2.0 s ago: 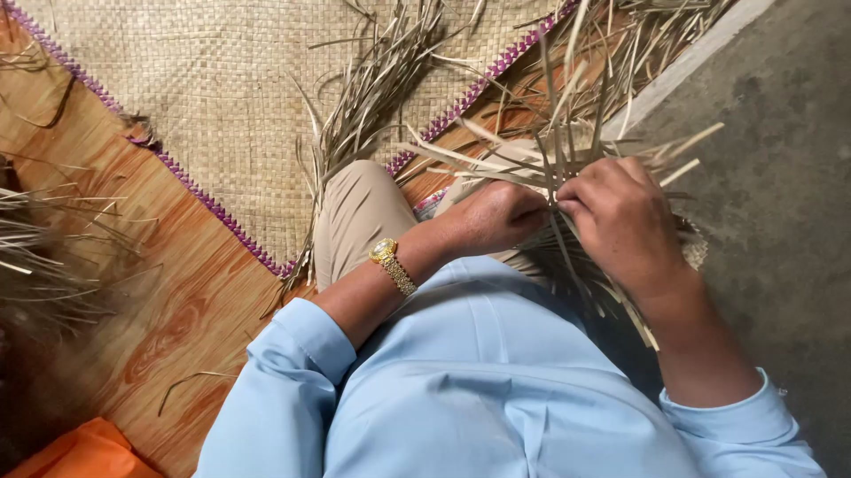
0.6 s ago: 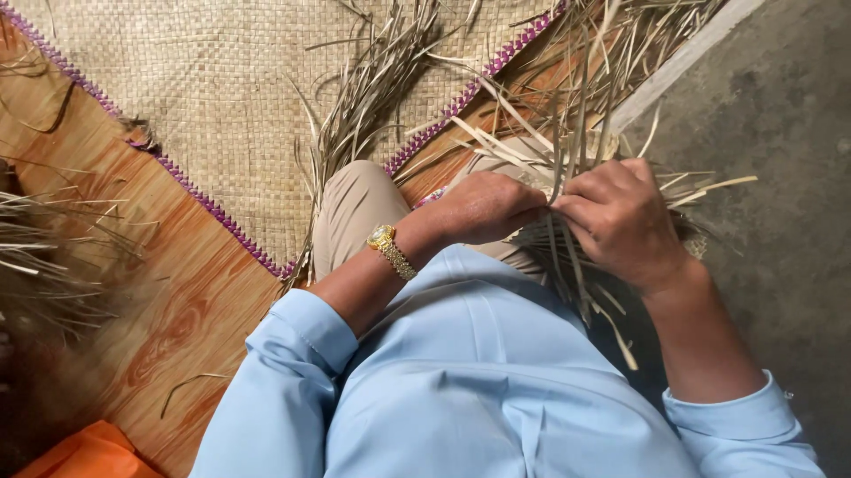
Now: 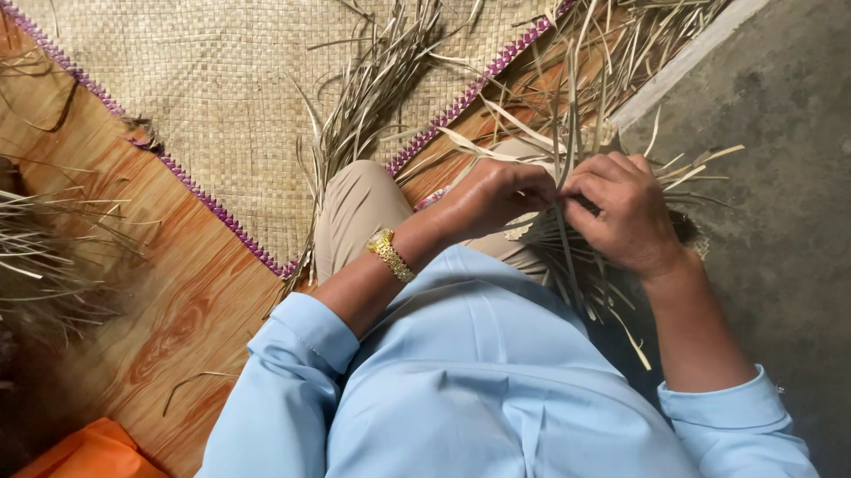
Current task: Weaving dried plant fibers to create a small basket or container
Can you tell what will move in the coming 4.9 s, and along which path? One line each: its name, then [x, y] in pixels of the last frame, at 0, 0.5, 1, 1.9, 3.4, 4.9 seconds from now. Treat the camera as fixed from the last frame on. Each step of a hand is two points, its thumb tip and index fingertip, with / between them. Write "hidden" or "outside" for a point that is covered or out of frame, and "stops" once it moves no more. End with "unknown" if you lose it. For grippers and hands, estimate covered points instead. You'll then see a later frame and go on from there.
right hand: [561, 199]/[569, 196] [563, 195]/[573, 195] [566, 190]/[573, 191] [602, 212]/[596, 207] [545, 226]/[546, 226] [565, 168]/[575, 167]

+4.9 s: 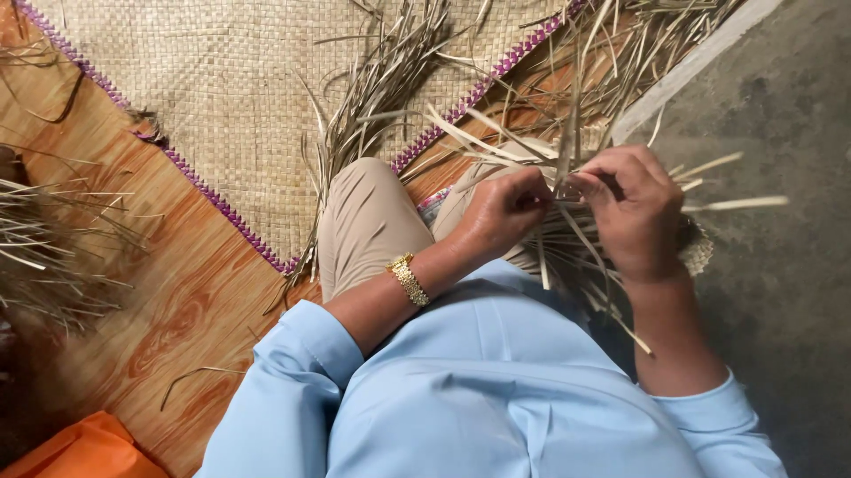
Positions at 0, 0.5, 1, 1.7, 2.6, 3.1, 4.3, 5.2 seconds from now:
left hand: [547, 211]/[552, 198] [541, 198]/[548, 192] [544, 191]/[542, 183] [556, 189]/[549, 183] [550, 197]/[547, 193] [544, 198]/[550, 183] [520, 198]/[538, 203] [514, 184]/[542, 187]
right hand: [573, 170]/[583, 169] [551, 185]/[559, 179] [561, 214]/[562, 206] [576, 199]/[565, 201] [577, 198]/[571, 203] [554, 195]/[548, 175] [539, 231]/[543, 231] [547, 218]/[547, 212]

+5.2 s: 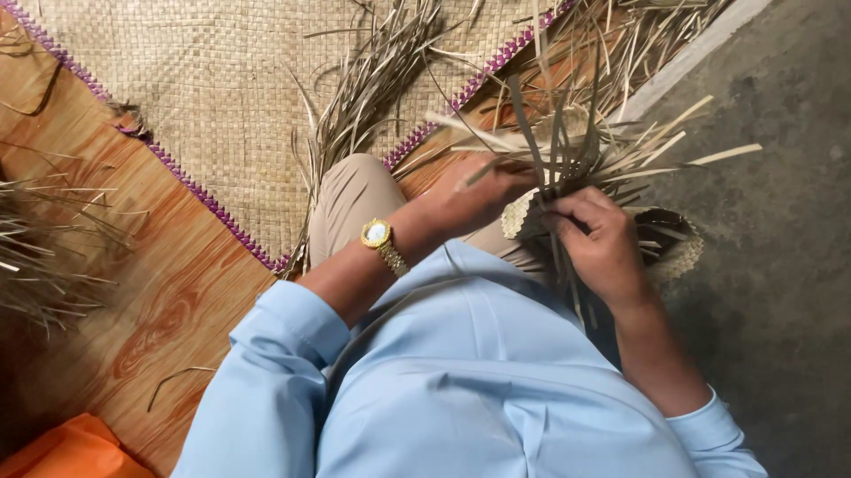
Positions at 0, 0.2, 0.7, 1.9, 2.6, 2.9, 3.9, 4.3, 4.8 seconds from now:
left hand: [512, 181]/[540, 185] [521, 197]/[546, 185] [534, 219]/[543, 211] [554, 229]/[555, 227] [554, 228]/[548, 224] [543, 214]/[529, 218] [554, 216]/[550, 213] [537, 213]/[561, 209] [556, 211]/[569, 201]
right hand: [546, 216]/[545, 210] [544, 213]/[545, 205] [557, 223]/[557, 214] [583, 200]/[585, 199] [572, 210]/[571, 187] [583, 175]/[601, 172] [575, 207]/[567, 205] [568, 200]/[575, 203] [568, 192]/[574, 192]

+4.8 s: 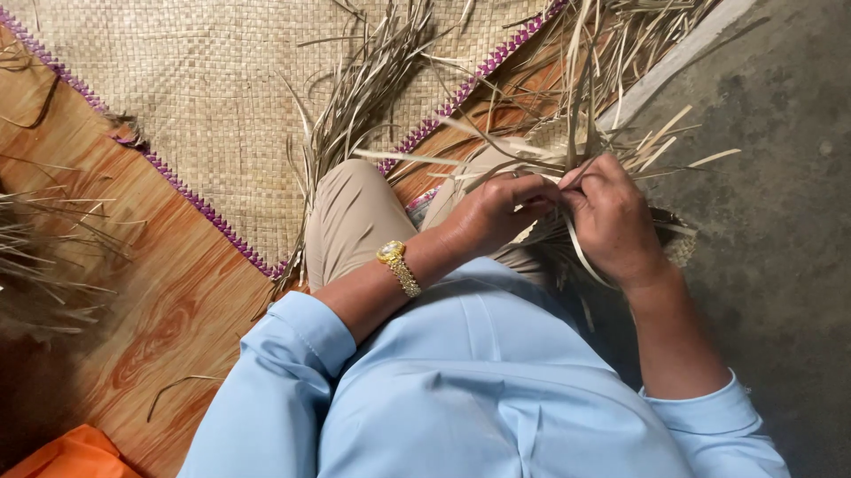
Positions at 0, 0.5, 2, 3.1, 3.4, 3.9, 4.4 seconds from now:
left hand: [547, 210]/[559, 200] [544, 206]/[552, 191] [541, 220]/[537, 220] [547, 201]/[552, 194] [547, 204]/[550, 200] [541, 211]/[550, 205] [546, 217]/[554, 209]
right hand: [558, 192]/[564, 191] [552, 189]/[565, 189] [553, 207]/[556, 208] [563, 189]/[572, 192] [563, 195]/[569, 192] [592, 210]/[587, 208] [578, 195]/[576, 192]

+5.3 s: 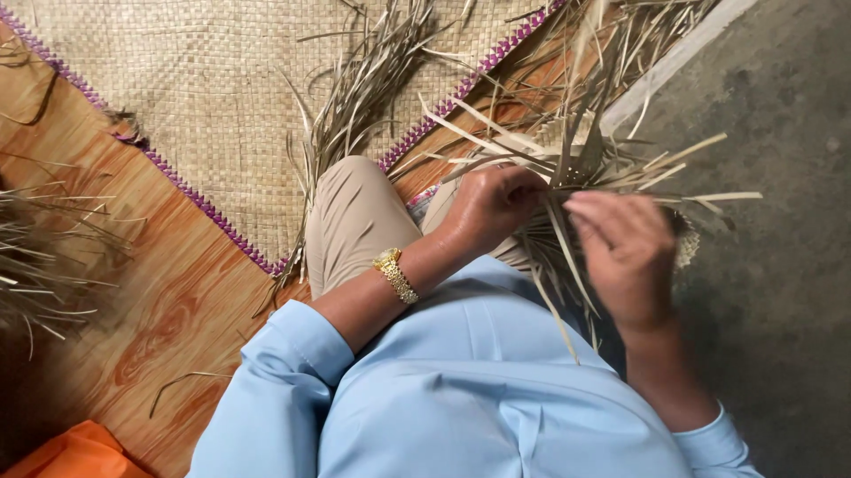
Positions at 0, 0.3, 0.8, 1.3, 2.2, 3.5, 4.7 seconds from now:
partly woven fiber basket with loose strands: [569, 178] [567, 177] [568, 176] [564, 175] [558, 175] [559, 175] [550, 164]
left hand: [541, 198]/[546, 185] [548, 197]/[556, 187] [547, 200]/[554, 193] [550, 203]/[554, 187] [536, 203]/[537, 185] [538, 193]/[537, 187] [533, 196]/[527, 189]
right hand: [571, 213]/[564, 208] [571, 199]/[577, 193] [570, 200]/[570, 195] [557, 174]/[564, 174] [552, 173]/[563, 177] [545, 236]/[540, 225] [552, 192]/[565, 183]

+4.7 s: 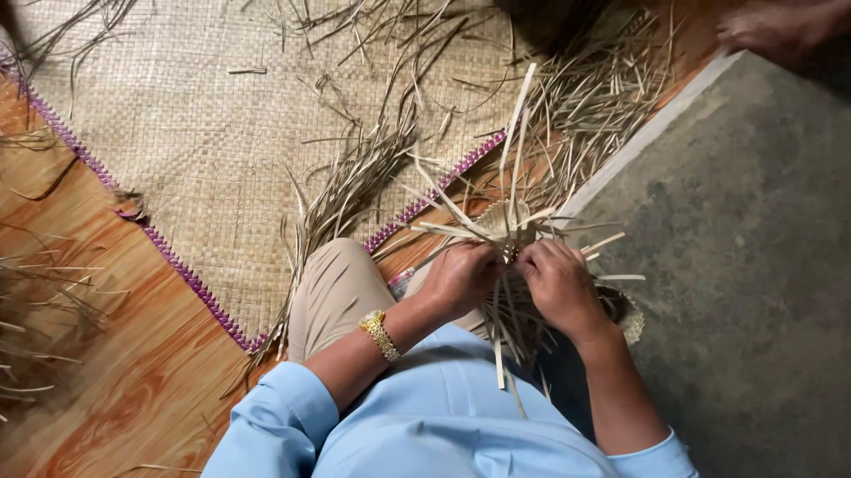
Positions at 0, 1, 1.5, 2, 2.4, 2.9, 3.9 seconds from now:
partly woven fiber basket with loose strands: [512, 244] [526, 241] [528, 242] [520, 248] [505, 262] [483, 256] [491, 256]
left hand: [499, 270]/[494, 265] [522, 256]/[513, 260] [519, 272]/[512, 275] [517, 288]/[505, 285] [506, 266]/[498, 262] [475, 260]/[472, 255] [480, 271]/[486, 273]
right hand: [515, 267]/[524, 260] [529, 269]/[522, 267] [527, 251]/[530, 245] [524, 262]/[528, 260] [514, 295]/[508, 296] [485, 269]/[484, 260] [496, 276]/[486, 236]

